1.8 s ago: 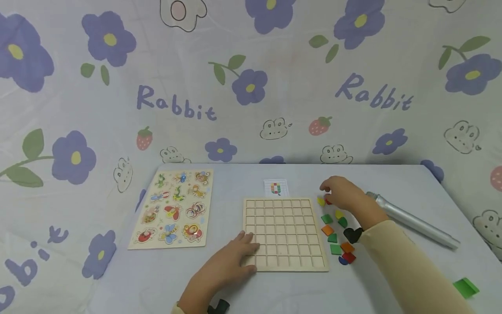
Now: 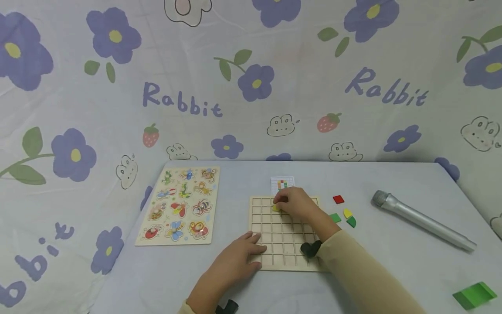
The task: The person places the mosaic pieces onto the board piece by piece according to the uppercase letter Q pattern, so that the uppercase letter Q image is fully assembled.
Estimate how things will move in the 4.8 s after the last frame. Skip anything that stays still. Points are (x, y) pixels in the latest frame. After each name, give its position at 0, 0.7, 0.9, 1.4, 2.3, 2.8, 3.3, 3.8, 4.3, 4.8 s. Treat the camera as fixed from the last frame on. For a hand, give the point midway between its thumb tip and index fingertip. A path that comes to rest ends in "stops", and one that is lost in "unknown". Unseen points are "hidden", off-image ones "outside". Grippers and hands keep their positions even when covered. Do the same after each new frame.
red square mosaic piece: (339, 199) (339, 199) (339, 199) (339, 199) (322, 191) (284, 206) stops
right hand: (277, 200) (277, 203) (287, 191) (334, 192) (320, 188) (286, 198) (287, 203) (299, 193) (340, 207) (341, 209)

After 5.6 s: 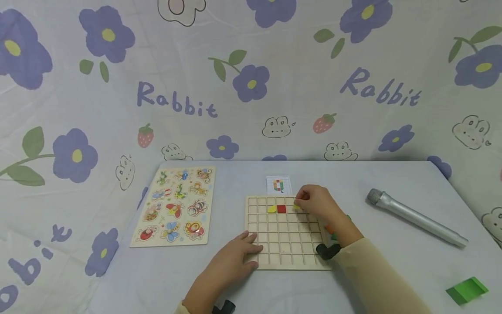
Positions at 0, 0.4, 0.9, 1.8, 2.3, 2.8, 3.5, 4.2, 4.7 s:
green square mosaic piece: (330, 216) (330, 216) (330, 216) (330, 216) (331, 214) (302, 210) (291, 217) stops
right hand: (297, 198) (293, 198) (292, 204) (334, 208) (327, 211) (304, 204) (293, 211) (328, 210) (336, 240)

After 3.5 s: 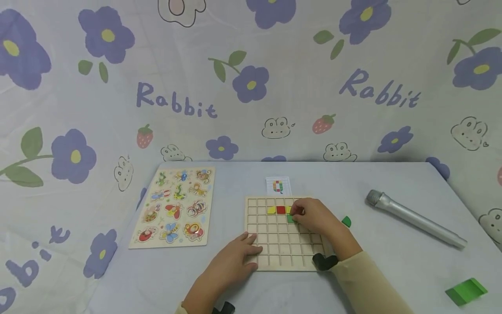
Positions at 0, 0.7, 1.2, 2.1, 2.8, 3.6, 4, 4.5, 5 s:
green square mosaic piece: (339, 247) (339, 247) (339, 247) (303, 226) (293, 228) stops
orange square mosaic piece: (330, 228) (330, 228) (330, 228) (330, 228) (330, 228) (330, 228) (329, 228) (330, 225) (275, 217)
right hand: (293, 212) (327, 211) (335, 241) (307, 218) (295, 220) (333, 215) (328, 223) (327, 219) (280, 209)

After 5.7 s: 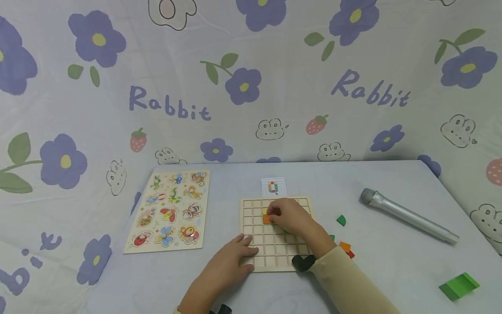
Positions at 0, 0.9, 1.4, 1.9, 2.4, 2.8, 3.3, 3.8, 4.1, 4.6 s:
orange square mosaic piece: (345, 247) (345, 247) (343, 248) (313, 228) (269, 225) (268, 227) stops
right hand: (271, 212) (331, 219) (339, 240) (313, 221) (273, 216) (272, 219) (271, 222) (313, 203) (337, 215) (335, 212)

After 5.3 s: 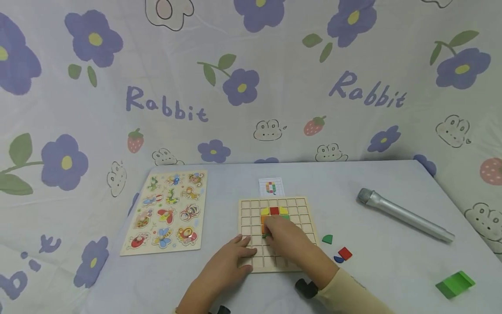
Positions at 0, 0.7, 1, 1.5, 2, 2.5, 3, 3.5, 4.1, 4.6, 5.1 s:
red square mosaic piece: (345, 254) (345, 254) (345, 254) (345, 254) (349, 253) (303, 239) (278, 238) stops
green quarter-circle mosaic piece: (328, 239) (328, 239) (328, 239) (328, 239) (328, 239) (328, 239) (328, 239) (328, 239) (328, 239) (334, 239) (293, 236)
right hand: (269, 231) (270, 235) (280, 225) (336, 238) (342, 245) (304, 229) (279, 230) (279, 232) (320, 226) (328, 233) (295, 231)

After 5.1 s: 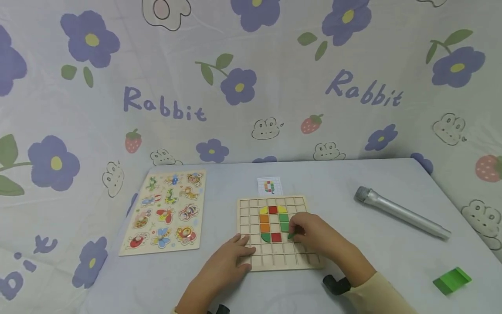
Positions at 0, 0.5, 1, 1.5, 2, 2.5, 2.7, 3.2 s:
blue semicircle mosaic piece: (337, 257) (337, 257) (337, 257) (335, 256) (333, 256) (290, 240) (286, 244) (286, 246)
right hand: (293, 229) (290, 227) (303, 215) (331, 247) (328, 249) (292, 236) (289, 241) (290, 242)

